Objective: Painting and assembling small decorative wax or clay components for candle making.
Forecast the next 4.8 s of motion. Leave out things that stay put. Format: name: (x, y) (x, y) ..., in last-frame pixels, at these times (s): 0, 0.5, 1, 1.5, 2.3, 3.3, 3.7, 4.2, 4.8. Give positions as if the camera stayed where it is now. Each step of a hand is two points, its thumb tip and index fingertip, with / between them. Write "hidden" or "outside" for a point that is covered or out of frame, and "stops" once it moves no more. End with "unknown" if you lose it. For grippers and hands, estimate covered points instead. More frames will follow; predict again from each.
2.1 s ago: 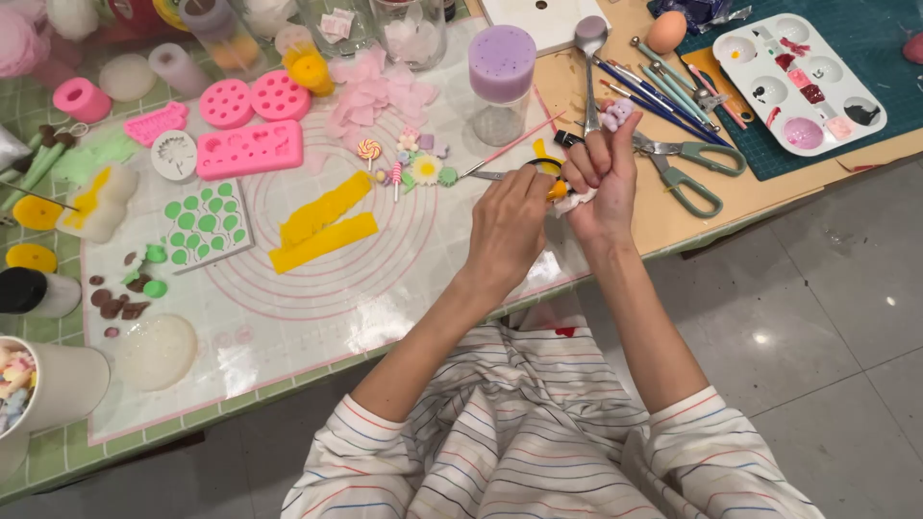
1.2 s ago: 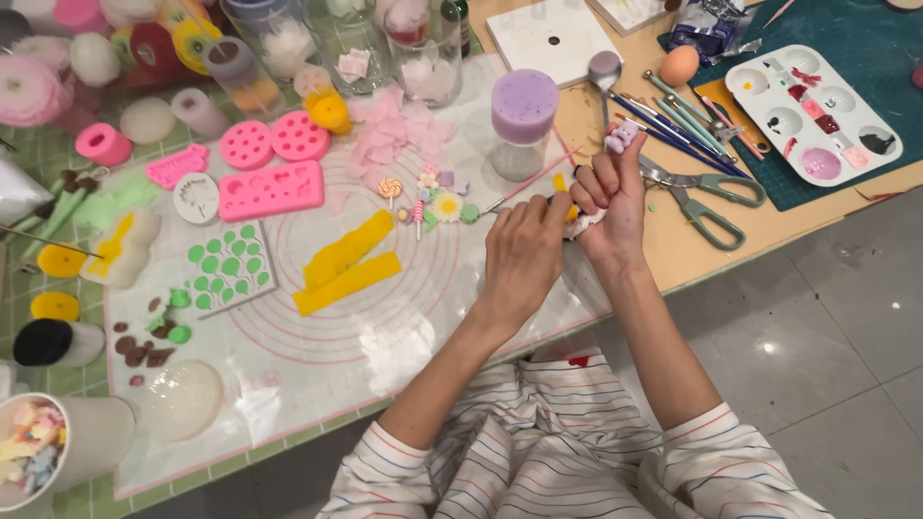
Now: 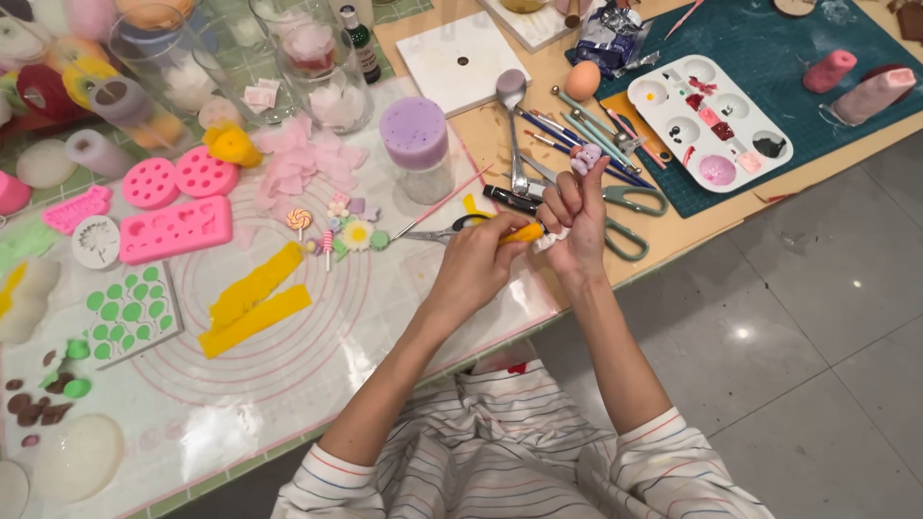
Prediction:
small purple bear figurine: (586, 157) (620, 149) (619, 145) (645, 153) (570, 189) (603, 189) (621, 200) (618, 201) (591, 198)
crumpled white tissue: (549, 239) (577, 227) (578, 224) (593, 223) (566, 252) (579, 256) (587, 266) (586, 267) (573, 259)
yellow paint tube: (524, 234) (556, 220) (555, 218) (495, 132) (474, 146) stops
pink paintbrush: (440, 205) (440, 205) (440, 205) (440, 205) (476, 176) (532, 32) (625, 55) (640, 69) (538, 89)
left hand: (520, 240)/(522, 223) (545, 233)/(554, 207) (547, 232)/(549, 212) (495, 156)/(501, 130) (449, 209)/(455, 203) (546, 39)/(535, 34) (626, 54)/(631, 52) (640, 71)/(641, 69) (555, 87)/(551, 82)
right hand: (608, 163)/(573, 153) (641, 155)/(608, 145) (640, 150)/(607, 140) (667, 159)/(635, 153) (592, 183)/(561, 188) (627, 187)/(593, 184) (641, 200)/(611, 196) (639, 201)/(608, 195) (615, 198)/(580, 192)

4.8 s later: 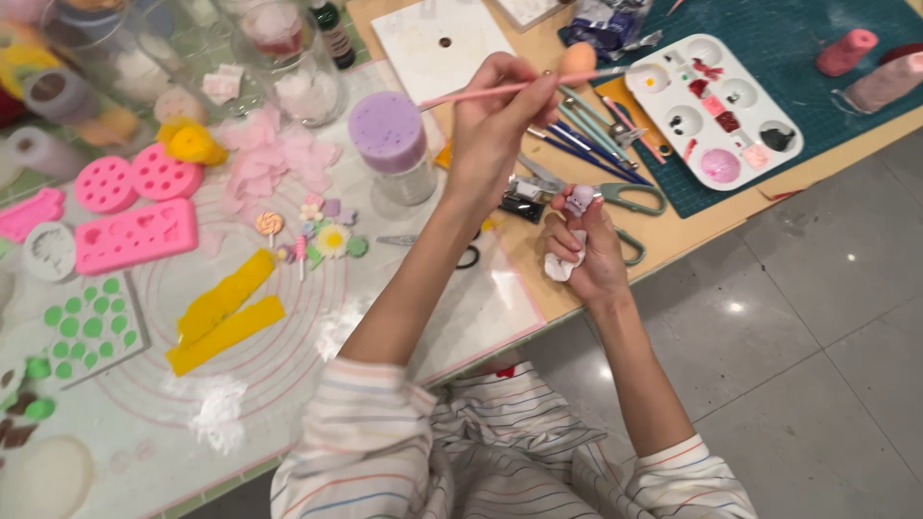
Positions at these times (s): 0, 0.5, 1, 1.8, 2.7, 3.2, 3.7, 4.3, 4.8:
small purple bear figurine: (580, 199) (500, 195) (489, 224) (494, 229) stops
crumpled white tissue: (561, 264) (503, 259) (499, 276) (503, 280) stops
pink paintbrush: (519, 88) (375, 180) (344, 181) (339, 187) stops
left hand: (540, 81)/(535, 74) (404, 174)/(409, 171) (379, 184)/(408, 194) (388, 189)/(410, 198) (390, 190)/(410, 202) stops
right hand: (605, 199)/(568, 192) (524, 189)/(486, 198) (504, 207)/(478, 234) stops

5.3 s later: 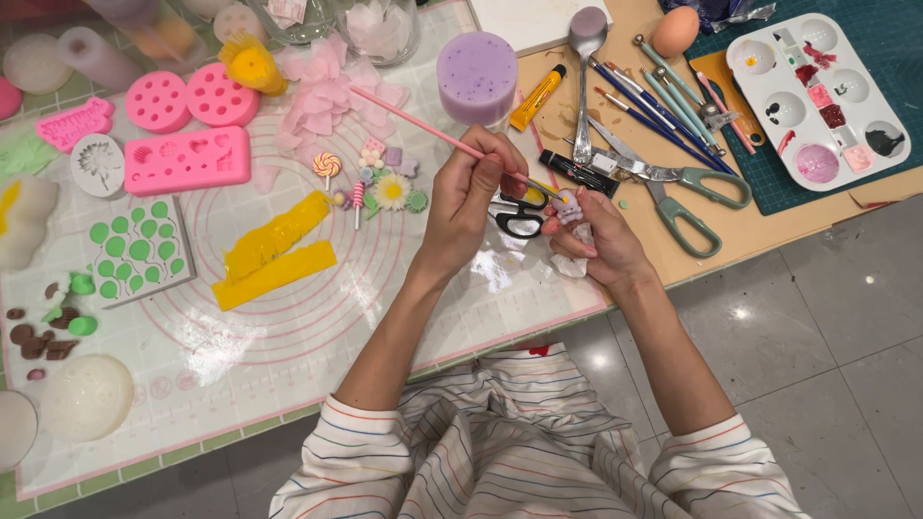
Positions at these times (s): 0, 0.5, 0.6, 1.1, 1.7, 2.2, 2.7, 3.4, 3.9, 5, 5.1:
small purple bear figurine: (567, 206) (567, 203) (567, 203) (567, 203) (565, 205) (561, 206) (560, 205) (557, 208) (557, 209) (627, 170) (645, 164)
crumpled white tissue: (568, 262) (570, 261) (570, 261) (570, 261) (569, 262) (569, 262) (569, 262) (569, 262) (569, 261) (590, 246) (593, 241)
pink paintbrush: (456, 143) (451, 152) (451, 153) (455, 150) (457, 149) (456, 150) (456, 141) (458, 141) (458, 139) (483, 83) (556, 27)
left hand: (494, 153)/(508, 170) (498, 159)/(510, 173) (497, 161)/(508, 174) (505, 164)/(514, 176) (503, 161)/(514, 176) (502, 160)/(513, 174) (502, 159)/(513, 170) (498, 159)/(508, 167) (501, 159)/(510, 169) (526, 79)/(543, 83) (611, 32)/(624, 34)
right hand: (586, 187)/(553, 218) (587, 187)/(553, 207) (587, 187)/(551, 206) (586, 187)/(552, 206) (583, 193)/(550, 208) (583, 195)/(549, 208) (581, 198)/(547, 206) (577, 199)/(543, 213) (574, 201)/(544, 215) (652, 160)/(614, 162) (670, 158)/(639, 157)

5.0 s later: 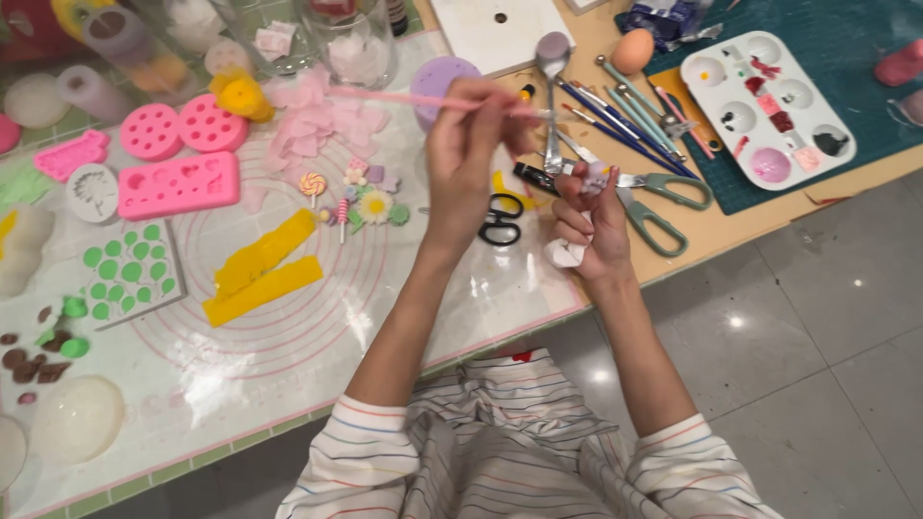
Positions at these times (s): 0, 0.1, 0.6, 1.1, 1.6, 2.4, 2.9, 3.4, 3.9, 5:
small purple bear figurine: (594, 179) (610, 173) (649, 175) (659, 175) (655, 175) (617, 178) (613, 176) (611, 176) stops
crumpled white tissue: (565, 252) (568, 248) (579, 237) (584, 234) (584, 233) (571, 248) stops
pink paintbrush: (447, 104) (510, 51) (665, 25) (693, 39) (686, 43) (517, 153) (503, 167) stops
left hand: (486, 98)/(503, 101) (560, 53)/(573, 54) (687, 39)/(691, 41) (705, 52)/(704, 50) (695, 58)/(699, 52) (560, 155)/(558, 153) (546, 164)/(542, 164) (543, 164)/(539, 163) (545, 165)/(541, 164) (548, 165)/(546, 166)
right hand: (616, 169)/(581, 172) (633, 166)/(603, 166) (670, 176)/(643, 166) (679, 176)/(657, 169) (677, 175)/(650, 166) (636, 174)/(604, 164) (631, 173)/(599, 166) (626, 177)/(598, 165) (630, 176)/(596, 166) (627, 174)/(590, 169)

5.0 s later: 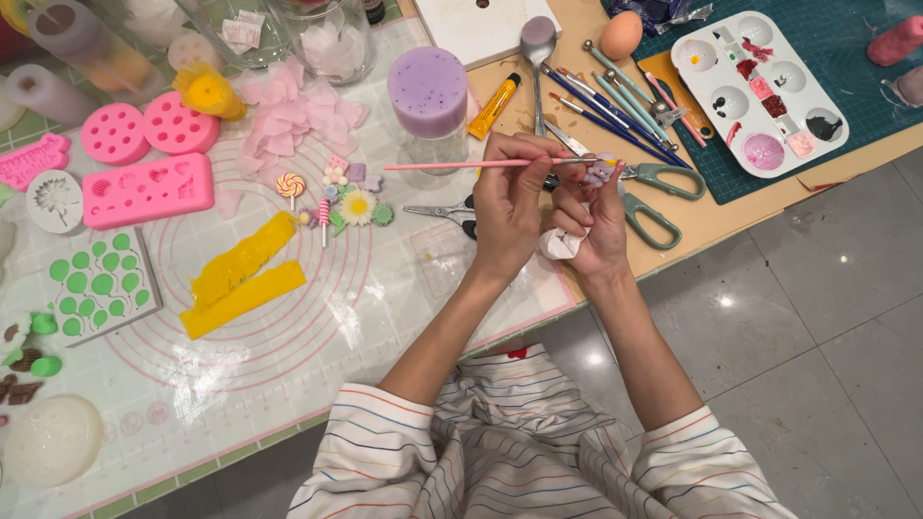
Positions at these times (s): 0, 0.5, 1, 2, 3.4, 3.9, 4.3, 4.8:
small purple bear figurine: (601, 170) (603, 170) (605, 170) (601, 177) (685, 169) (684, 178) (678, 185) (657, 186)
crumpled white tissue: (561, 244) (561, 243) (562, 244) (564, 245) (621, 239) (626, 235) (627, 243) (626, 245)
pink paintbrush: (496, 163) (497, 163) (497, 163) (491, 164) (539, 225) (545, 156) (529, 209) (529, 209)
long blue paintbrush: (620, 133) (620, 133) (620, 133) (620, 133) (620, 133) (620, 133) (620, 133) (646, 132)
left hand: (544, 157)/(542, 159) (539, 157)/(537, 158) (539, 157)/(538, 157) (534, 154)/(531, 154) (592, 223)/(584, 235) (498, 182)/(506, 179) (602, 104)/(607, 102) (609, 109)/(620, 104)
right hand: (623, 165)/(586, 159) (623, 165)/(589, 160) (623, 167)/(591, 161) (627, 168)/(589, 169) (712, 173)/(688, 153) (710, 180)/(680, 170) (702, 185)/(673, 173) (686, 185)/(646, 180)

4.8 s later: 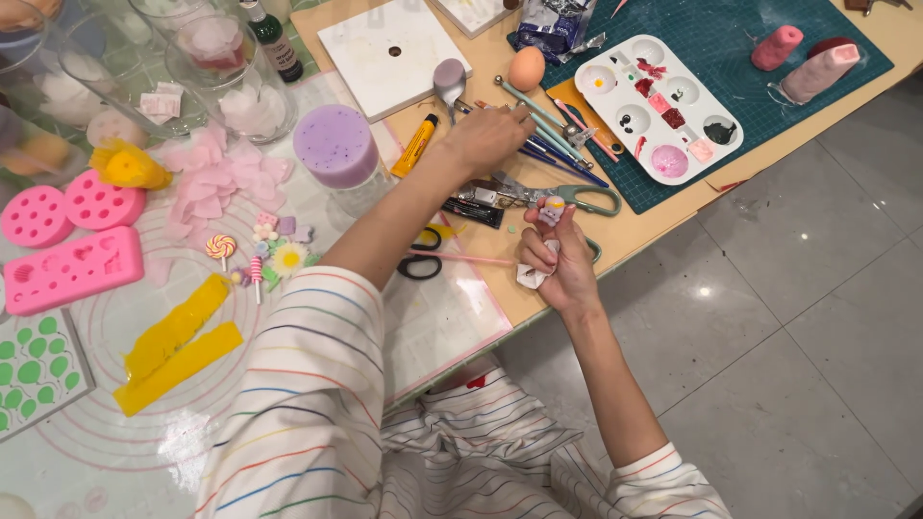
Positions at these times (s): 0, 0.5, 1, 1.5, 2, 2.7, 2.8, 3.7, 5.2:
small purple bear figurine: (552, 211) (567, 211) (571, 209) (558, 213) (469, 236) stops
crumpled white tissue: (534, 271) (538, 270) (539, 269) (532, 273) (475, 289) stops
long blue paintbrush: (545, 159) (571, 14) (588, 17) (529, 27) (318, 175) (305, 187) (309, 186) (306, 197) (316, 190)
left hand: (508, 140)/(518, 135) (586, 36)/(581, 22) (602, 52)/(597, 43) (552, 42)/(553, 28) (390, 203)/(383, 186) (374, 211)/(372, 196) (379, 212)/(376, 198) (373, 213)/(369, 201) (381, 211)/(375, 200)
right hand: (578, 207)/(541, 207) (590, 207)/(554, 207) (593, 206)/(559, 203) (582, 208)/(546, 209) (495, 223)/(459, 237) (485, 224)/(455, 245) (485, 224)/(455, 245) (490, 220)/(454, 237) (483, 223)/(457, 242)

